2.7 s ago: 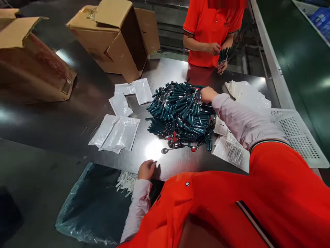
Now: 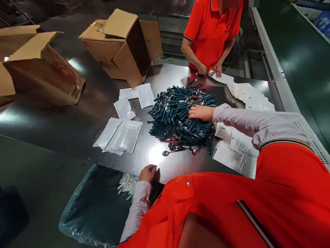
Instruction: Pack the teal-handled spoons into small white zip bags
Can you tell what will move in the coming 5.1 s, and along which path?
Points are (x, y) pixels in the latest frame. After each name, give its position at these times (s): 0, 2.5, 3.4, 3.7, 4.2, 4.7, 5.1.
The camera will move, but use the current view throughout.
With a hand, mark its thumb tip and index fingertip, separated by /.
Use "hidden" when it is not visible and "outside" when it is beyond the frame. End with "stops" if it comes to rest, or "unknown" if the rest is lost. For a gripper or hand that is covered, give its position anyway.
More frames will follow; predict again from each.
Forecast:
bunch of teal-handled spoons: hidden (184, 108) (195, 156) (182, 148) (182, 154) stops
left hand: (155, 168)/(155, 167) (205, 121)/(198, 111) unknown
right hand: (196, 118)/(190, 119) (228, 113)/(217, 114) (206, 153)/(197, 161) (205, 158)/(198, 159) (198, 169)/(191, 166) (198, 167)/(200, 165) (202, 165)/(205, 170)

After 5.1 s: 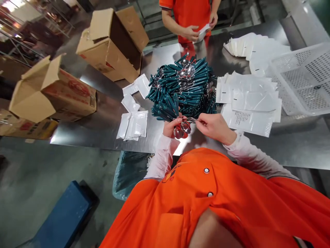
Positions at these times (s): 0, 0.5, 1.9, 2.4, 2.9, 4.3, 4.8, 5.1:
bunch of teal-handled spoons: (173, 116) (161, 118) (192, 118) (204, 132) (200, 134) (198, 137) (191, 130) (189, 127)
teal-handled spoon: (185, 118) (211, 101) hidden hidden hidden hidden hidden hidden
left hand: (181, 118)/(179, 116) (169, 115)/(165, 108) (198, 116)/(193, 112) (210, 140)/(205, 126) (207, 139)/(205, 129) (206, 139)/(201, 134) (203, 135)/(199, 134) (200, 130)/(195, 131)
right hand: (194, 123)/(198, 127) (220, 118)/(227, 123) (195, 111)/(187, 121) (192, 143)/(190, 127) (189, 143)/(187, 129) (187, 141)/(184, 128) (197, 123)/(200, 124) (189, 121)/(197, 121)

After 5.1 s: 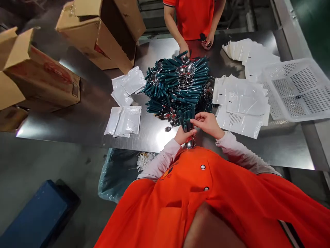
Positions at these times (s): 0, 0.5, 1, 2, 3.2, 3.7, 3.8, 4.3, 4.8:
bunch of teal-handled spoons: (188, 127) (167, 126) (188, 123) (216, 123) (194, 129) (182, 136) (184, 136) (174, 137) (186, 139)
teal-handled spoon: (193, 121) (192, 82) hidden hidden hidden hidden hidden hidden hidden
small white zip bag: (238, 122) (238, 122) (238, 122) (238, 122) (239, 121) (242, 127) (238, 131) (202, 119) (208, 134)
left hand: (198, 131)/(193, 131) (175, 125)/(172, 127) (197, 132)/(193, 127) (201, 139)/(192, 140) (198, 136)/(196, 127) (189, 141)/(186, 129) (189, 143)/(187, 132) (180, 143)/(176, 134) (185, 144)/(182, 137)
right hand: (188, 122)/(195, 122) (191, 83)/(193, 78) (178, 121)/(182, 108) (217, 114)/(219, 101) (220, 114)/(223, 115) (230, 131)/(231, 131) (224, 138)/(224, 139) (220, 106)/(218, 109) (194, 142)/(194, 140)

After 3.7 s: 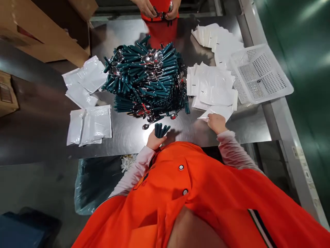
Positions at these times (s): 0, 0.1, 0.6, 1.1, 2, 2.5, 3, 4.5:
bunch of teal-handled spoons: (160, 132) (163, 131) (152, 134) (166, 134) (174, 131) (170, 119) (165, 120) hidden
small white zip bag: (216, 114) (212, 118) (178, 111) (187, 125) (191, 118) (186, 131) (168, 131) (172, 128)
left hand: (168, 136)/(164, 124) (169, 138)/(166, 127) (159, 140)/(154, 131) (166, 139)/(162, 132) (173, 137)/(173, 127) (171, 125)/(170, 121) (164, 121)/(166, 107) (169, 129)/(165, 128)
right hand: (206, 119)/(207, 120) (201, 127)/(201, 128) (193, 96)/(192, 99) (175, 136)/(175, 133) (177, 130)/(175, 129) (178, 132)/(172, 123) (163, 128)/(159, 123) (173, 136)/(171, 125)

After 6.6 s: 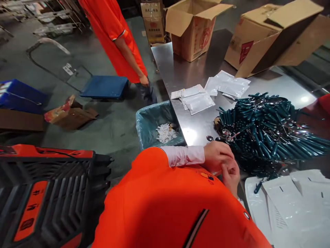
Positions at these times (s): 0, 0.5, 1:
small white zip bag: (227, 169) (217, 163) (218, 162)

